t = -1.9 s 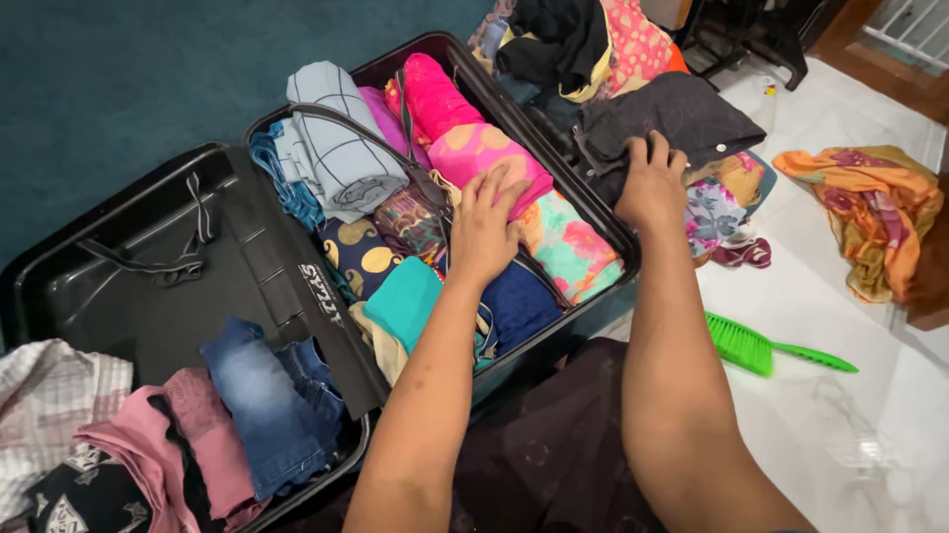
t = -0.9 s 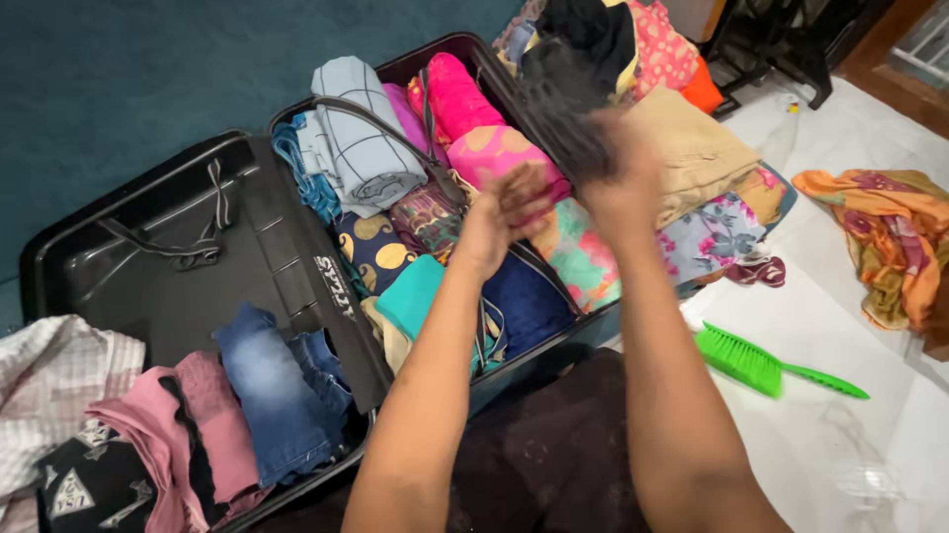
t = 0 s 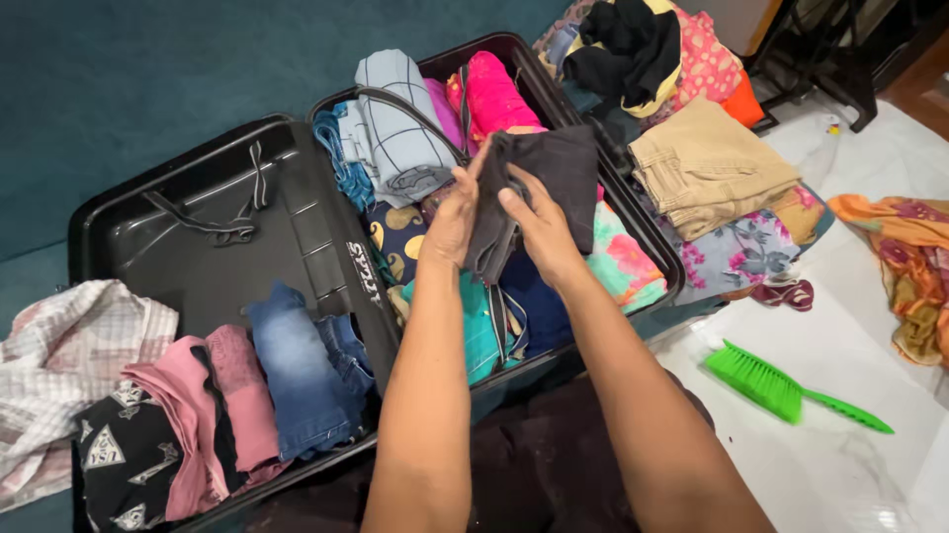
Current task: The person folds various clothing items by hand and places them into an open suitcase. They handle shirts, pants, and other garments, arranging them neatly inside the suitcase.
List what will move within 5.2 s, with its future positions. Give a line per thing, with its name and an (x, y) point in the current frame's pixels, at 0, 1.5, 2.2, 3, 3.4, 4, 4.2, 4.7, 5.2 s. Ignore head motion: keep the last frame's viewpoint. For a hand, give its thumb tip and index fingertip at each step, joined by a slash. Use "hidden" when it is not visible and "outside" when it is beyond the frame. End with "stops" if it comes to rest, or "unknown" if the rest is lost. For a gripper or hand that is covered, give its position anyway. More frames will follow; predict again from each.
dark patterned button shirt: (537, 185) (527, 200) (540, 215) (521, 218) (515, 220) (516, 219) (514, 223) (516, 220) (521, 213)
left hand: (463, 174)/(495, 143) (390, 167)/(400, 159) (407, 189)/(404, 189) (603, 243)/(607, 212) (607, 242)/(603, 220) (480, 179)/(469, 185) (509, 228)/(484, 236) (454, 193)/(471, 177) (459, 185)/(478, 175)
right hand: (504, 193)/(502, 168) (730, 184)/(698, 171) (677, 203)/(678, 185) (659, 200)/(704, 190) (653, 204)/(673, 197) (544, 226)/(538, 208) (570, 236)/(546, 193) (586, 200)/(584, 182) (566, 206)/(575, 158)

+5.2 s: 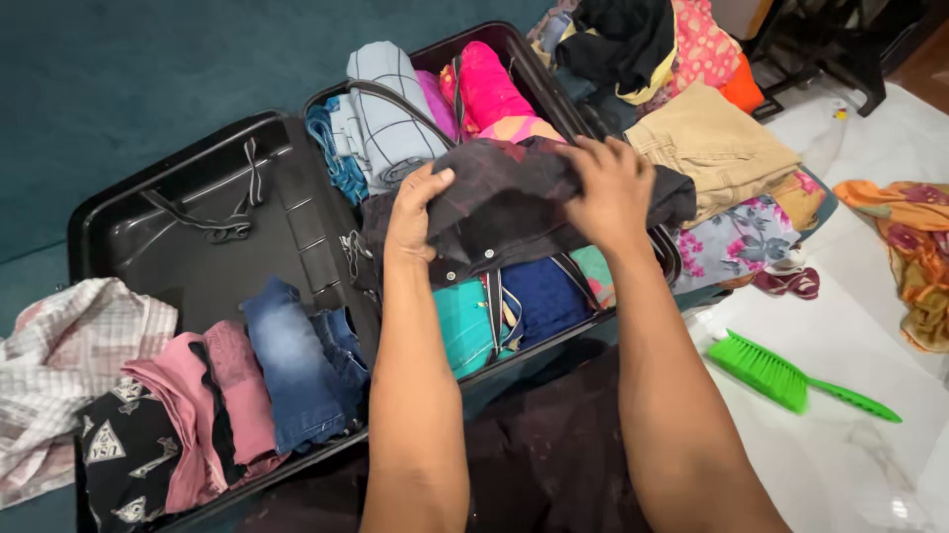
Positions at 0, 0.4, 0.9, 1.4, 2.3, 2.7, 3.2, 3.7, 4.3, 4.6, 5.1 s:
dark patterned button shirt: (512, 204) (518, 204) (543, 207) (517, 214) (488, 216) (488, 213) (475, 216) (476, 215) (474, 217) (460, 218) (460, 215)
left hand: (447, 177)/(467, 167) (408, 213)/(399, 199) (551, 193)/(548, 141) (604, 243)/(608, 186) (578, 228)/(574, 211) (560, 188)/(575, 172) (570, 199)/(559, 188) (557, 198)/(542, 187) (558, 185)/(557, 184) (552, 181)/(529, 193) (535, 196)/(509, 194)
right hand: (557, 196)/(565, 147) (645, 172)/(630, 143) (725, 182)/(724, 176) (660, 188)/(681, 173) (591, 199)/(630, 166) (597, 201)/(632, 176) (588, 201)/(586, 192) (570, 185)/(565, 184) (566, 173)/(580, 191) (560, 180)/(560, 190) (537, 201)/(551, 192)

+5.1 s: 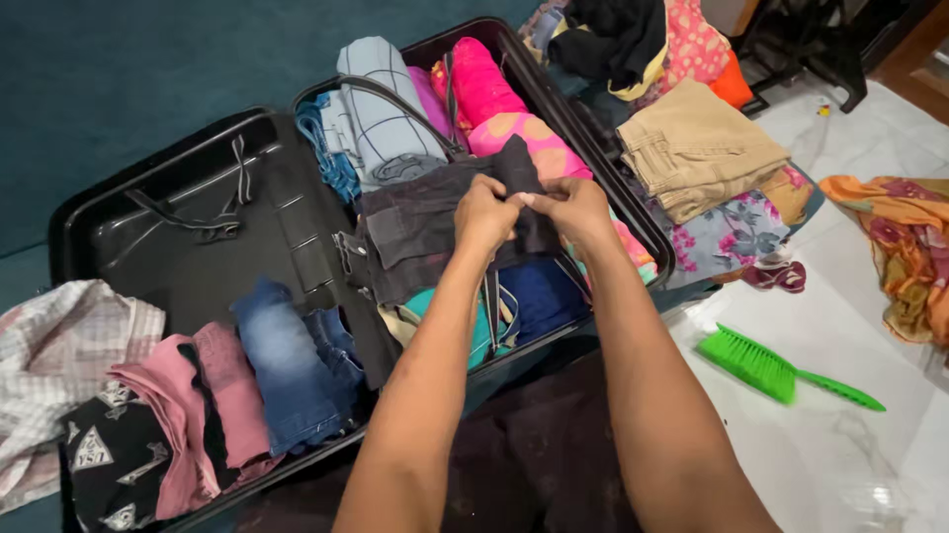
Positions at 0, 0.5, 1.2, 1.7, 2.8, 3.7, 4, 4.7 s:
dark patterned button shirt: (449, 215) (437, 221) (443, 225) (470, 233) (444, 227) (479, 228) (494, 215) (514, 208)
left hand: (524, 195)/(499, 194) (504, 200)/(497, 192) (482, 189)/(466, 213) (499, 193)/(490, 209) (451, 191)/(441, 210) (469, 180)/(464, 198) (445, 187)/(437, 201) (477, 226)/(457, 224)
right hand: (527, 200)/(540, 190) (511, 213)/(545, 201) (504, 195)/(500, 189) (505, 198)/(508, 182) (461, 232)/(456, 187) (475, 214)/(491, 173) (510, 202)/(536, 154) (524, 209)/(516, 197)

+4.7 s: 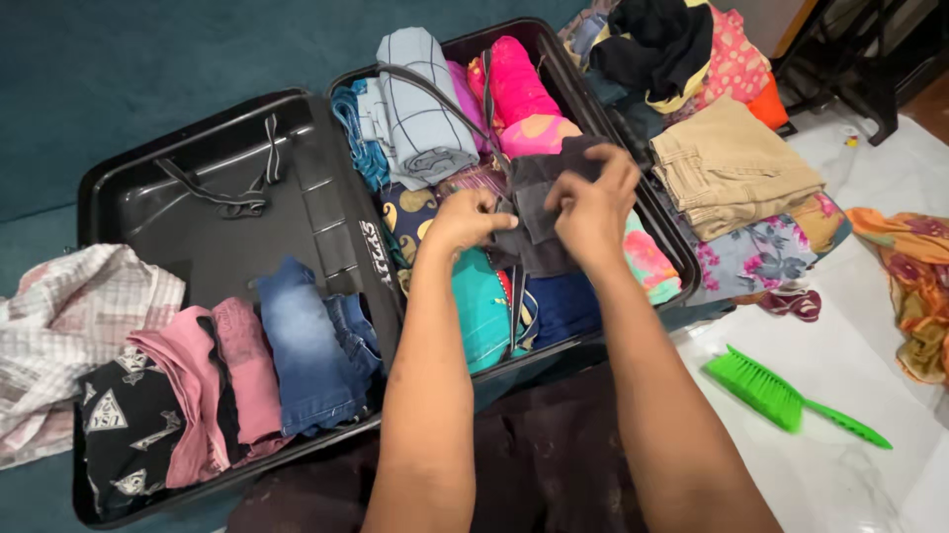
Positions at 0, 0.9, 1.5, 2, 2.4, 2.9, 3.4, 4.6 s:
dark patterned button shirt: (552, 207) (539, 205) (555, 208) (544, 205) (556, 201) (553, 198) (540, 180) (566, 205)
left hand: (511, 222)/(490, 218) (496, 182)/(506, 187) (535, 205)/(544, 202) (522, 205)/(499, 178) (546, 206)/(490, 182) (529, 201)/(514, 208) (525, 168)/(526, 168) (570, 203)/(559, 165)
right hand: (563, 210)/(557, 197) (543, 233)/(548, 228) (580, 192)/(585, 196) (554, 219)/(546, 218) (582, 190)/(619, 148) (540, 195)/(599, 169) (525, 187)/(572, 150) (560, 176)/(564, 166)

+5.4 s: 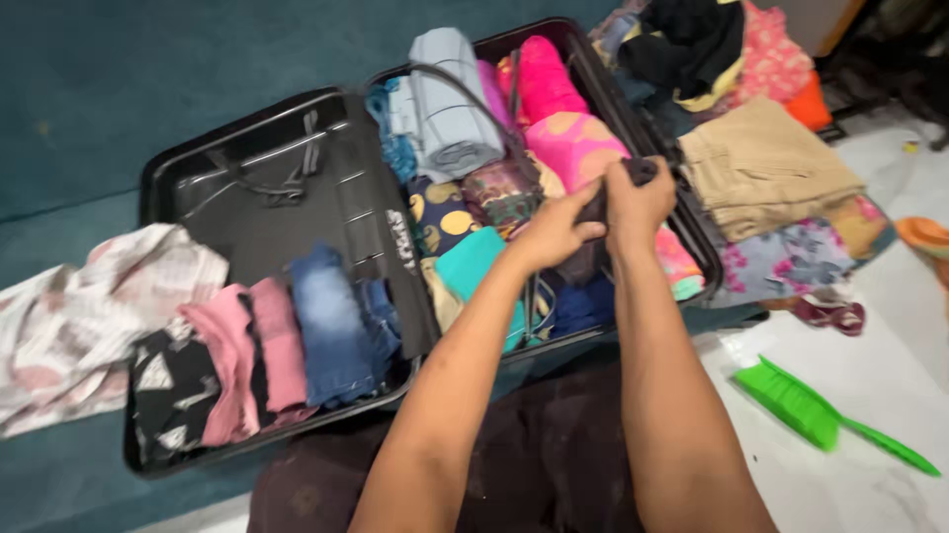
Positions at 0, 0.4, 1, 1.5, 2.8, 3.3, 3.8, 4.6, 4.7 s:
dark patterned button shirt: (605, 210) (552, 210) (261, 337) (276, 325) (300, 364) stops
white and pink checked shirt: (101, 311) (101, 311) (101, 311) (101, 311) (101, 311) (101, 311) (54, 333) (287, 183) (342, 226)
left hand: (603, 230)/(602, 172) (556, 229)/(543, 165) (281, 326)/(258, 299) (305, 299)/(270, 296) (373, 268)/(348, 246) (289, 245)/(264, 222) (138, 313)/(54, 298) (390, 137)/(359, 103) (483, 174)/(480, 156)
right hand: (615, 163)/(629, 166) (562, 152)/(572, 152) (314, 346)/(287, 316) (343, 340)/(310, 295) (406, 229)/(395, 221) (370, 268)/(368, 231) (362, 273)/(358, 241) (555, 151)/(495, 114) (557, 135)/(517, 112)

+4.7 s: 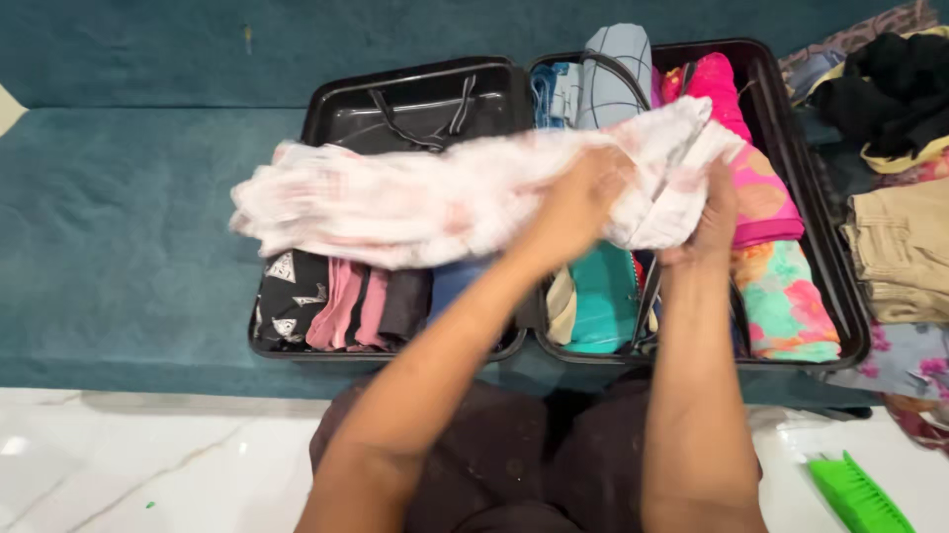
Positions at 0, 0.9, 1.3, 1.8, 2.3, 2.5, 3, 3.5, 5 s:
white and pink checked shirt: (482, 190) (570, 208) (518, 224) (507, 222) (518, 221) (519, 221) (513, 221) (506, 221) (517, 221)
left hand: (629, 176)/(630, 157) (620, 219)/(643, 176) (648, 298)/(647, 263) (608, 265)/(606, 260) (622, 213)/(642, 186) (644, 203)/(641, 193) (603, 214)/(590, 211) (597, 197)/(571, 207) (636, 203)/(586, 214)
right hand: (719, 156)/(678, 123) (806, 203)/(790, 178) (691, 180)/(704, 171) (658, 218)/(649, 191) (700, 211)/(705, 224) (677, 193)/(681, 223) (635, 208)/(641, 189) (612, 227)/(625, 192) (686, 189)/(633, 180)

